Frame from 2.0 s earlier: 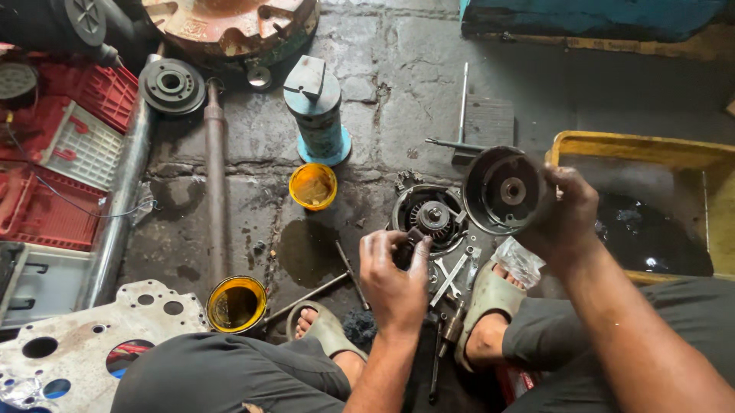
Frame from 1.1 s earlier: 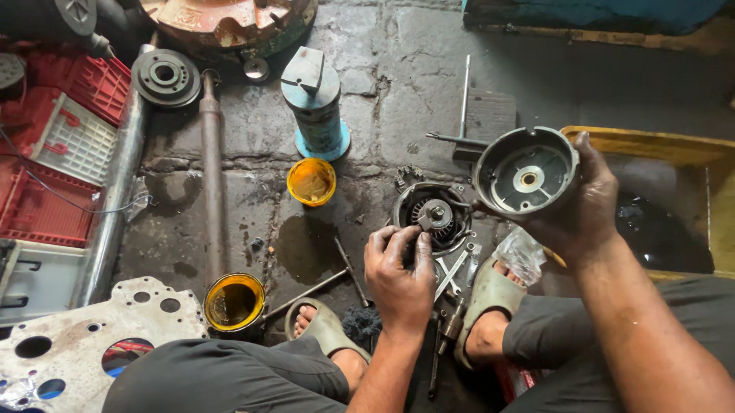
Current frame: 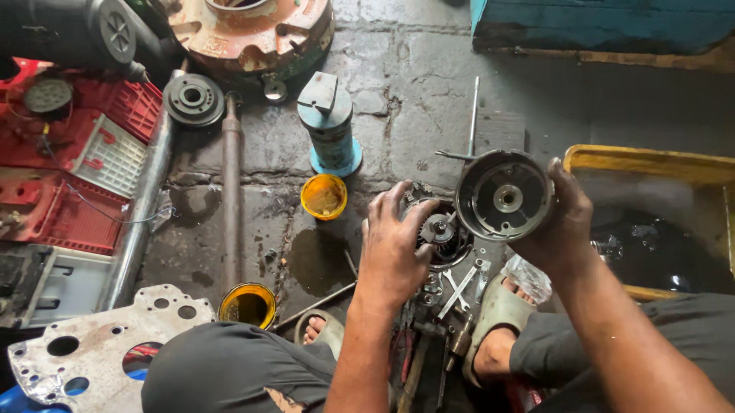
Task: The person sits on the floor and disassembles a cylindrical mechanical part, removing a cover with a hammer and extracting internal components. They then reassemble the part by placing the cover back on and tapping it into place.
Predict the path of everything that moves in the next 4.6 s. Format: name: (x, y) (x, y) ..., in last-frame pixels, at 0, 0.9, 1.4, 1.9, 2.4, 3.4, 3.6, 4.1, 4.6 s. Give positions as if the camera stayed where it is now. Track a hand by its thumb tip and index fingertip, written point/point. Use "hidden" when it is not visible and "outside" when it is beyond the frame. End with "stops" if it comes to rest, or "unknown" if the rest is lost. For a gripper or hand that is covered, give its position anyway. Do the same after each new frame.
round metal end cover: (504, 196) (504, 196) (502, 194) (498, 198) (503, 192) (474, 205) (473, 210) (444, 207) (425, 221)
left hand: (429, 249)/(436, 199) (428, 251)/(450, 201) (404, 227)/(416, 182) (429, 241)/(444, 202) (420, 226)/(460, 212) (416, 234)/(463, 211) (422, 236)/(459, 212) (411, 230)/(392, 179) (412, 226)/(399, 214)
right hand: (559, 158)/(501, 160) (552, 164)/(510, 164) (553, 168)/(511, 165) (546, 167)/(501, 168) (548, 157)/(502, 159) (490, 201)/(469, 165) (481, 214)/(467, 167) (425, 235)/(448, 170) (419, 257)/(422, 178)

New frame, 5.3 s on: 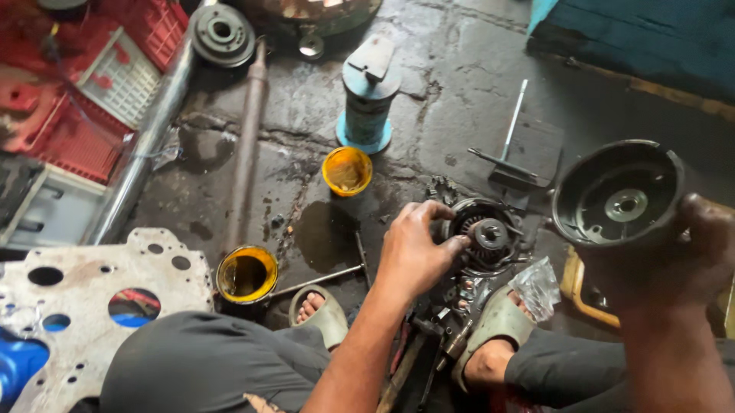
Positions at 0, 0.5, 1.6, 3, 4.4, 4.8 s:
round metal end cover: (618, 197) (697, 208) (509, 249) (482, 274) stops
dark rag: (370, 323) (370, 323) (370, 323) (402, 311) hidden (412, 329)
left hand: (464, 239)/(447, 216) (484, 258)/(482, 219) (427, 197)/(402, 164) (393, 309)/(374, 294) (514, 282)/(499, 287) (471, 238)/(443, 240)
right hand: (674, 210)/(628, 163) outside/(626, 178) (522, 240)/(509, 235) (398, 319)/(396, 312) (536, 193)/(534, 190) (528, 231)/(528, 236)

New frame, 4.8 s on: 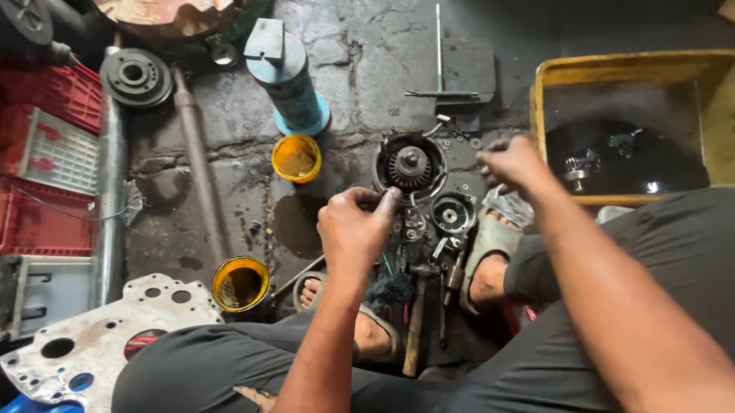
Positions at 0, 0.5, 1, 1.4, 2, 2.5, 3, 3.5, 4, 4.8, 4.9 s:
perforated metal brush holder plate: hidden hidden hidden (393, 148) (393, 148) (401, 141) (459, 53) (409, 177) (421, 229) (425, 180) (416, 164)
left hand: (395, 189)/(378, 200) (395, 197)/(380, 208) (264, 162)/(250, 164) (242, 188)/(216, 175) (287, 259)/(264, 245) (318, 225)/(292, 208) (437, 199)/(439, 149) (417, 254)/(409, 218) (424, 295)/(408, 268) (392, 253)/(420, 233) (390, 230)/(406, 223)
right hand: (479, 158)/(483, 162) (459, 229)/(472, 229) (471, 221)/(472, 222) (468, 230)/(469, 235) (420, 194)/(420, 187) (408, 159)/(406, 158) (505, 109)/(471, 119) (464, 205)/(447, 197) (461, 287)/(441, 238) (496, 250)/(465, 225) (473, 241)/(451, 213)

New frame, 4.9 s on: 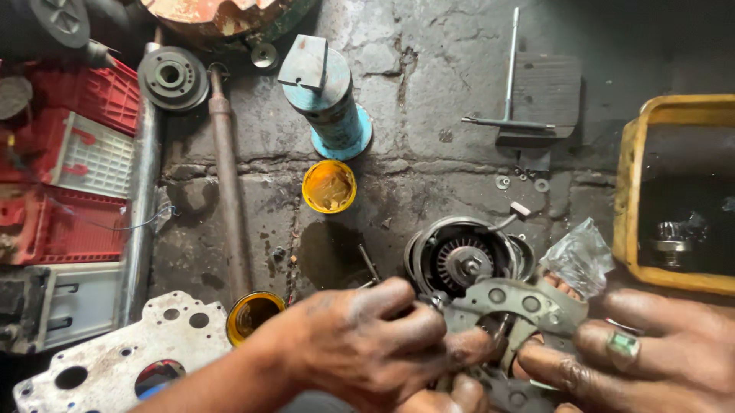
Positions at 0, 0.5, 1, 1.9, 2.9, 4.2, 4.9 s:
perforated metal brush holder plate: (511, 338) (476, 265) (473, 268) (464, 268) (485, 282) stops
thin green screwdriver: (415, 311) (415, 311) (415, 311) (415, 311) (415, 311) hidden (495, 255)
left hand: (443, 373)/(471, 377) (417, 291)/(428, 289) (415, 307)/(444, 275) (406, 310)/(417, 305) (422, 258)/(401, 248) (469, 332)/(467, 294) (449, 302)/(468, 292)
right hand: (562, 392)/(534, 343) (544, 356)/(506, 320) (546, 339)/(536, 318) (547, 348)/(522, 297) (537, 187)/(522, 186) (419, 275)/(430, 277) (501, 275)/(504, 263)

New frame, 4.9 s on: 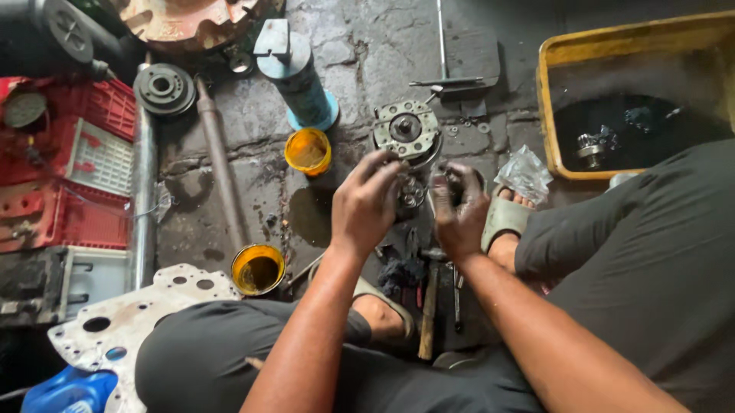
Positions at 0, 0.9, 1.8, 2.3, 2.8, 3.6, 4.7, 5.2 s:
thin green screwdriver: (442, 184) (439, 170) (450, 168) (444, 168) (444, 173) (429, 170) stops
left hand: (396, 181)/(404, 165) (396, 175)/(392, 156) (398, 188)/(417, 162) (400, 182)/(417, 159) (401, 183)/(408, 162) (400, 184)/(405, 170) (399, 178)/(403, 160) (403, 183)/(407, 171)
right hand: (440, 180)/(442, 173) (423, 162)/(426, 151) (436, 163)/(429, 154) (432, 164)/(430, 154) (436, 168)/(429, 150) (429, 174)/(433, 174) (427, 173)/(430, 183) (433, 175)/(432, 192)

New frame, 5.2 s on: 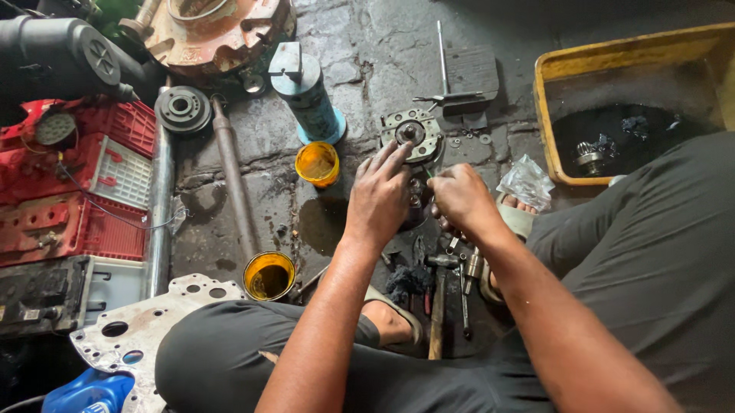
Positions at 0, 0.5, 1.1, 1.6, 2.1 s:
left hand: (403, 185)/(407, 174) (402, 185)/(407, 170) (409, 169)/(411, 155) (396, 171)/(405, 152) (395, 163)/(400, 154)
right hand: (431, 178)/(431, 195) (425, 169)/(429, 181) (423, 174)/(427, 180) (428, 172)/(430, 186) (478, 144)/(465, 151)

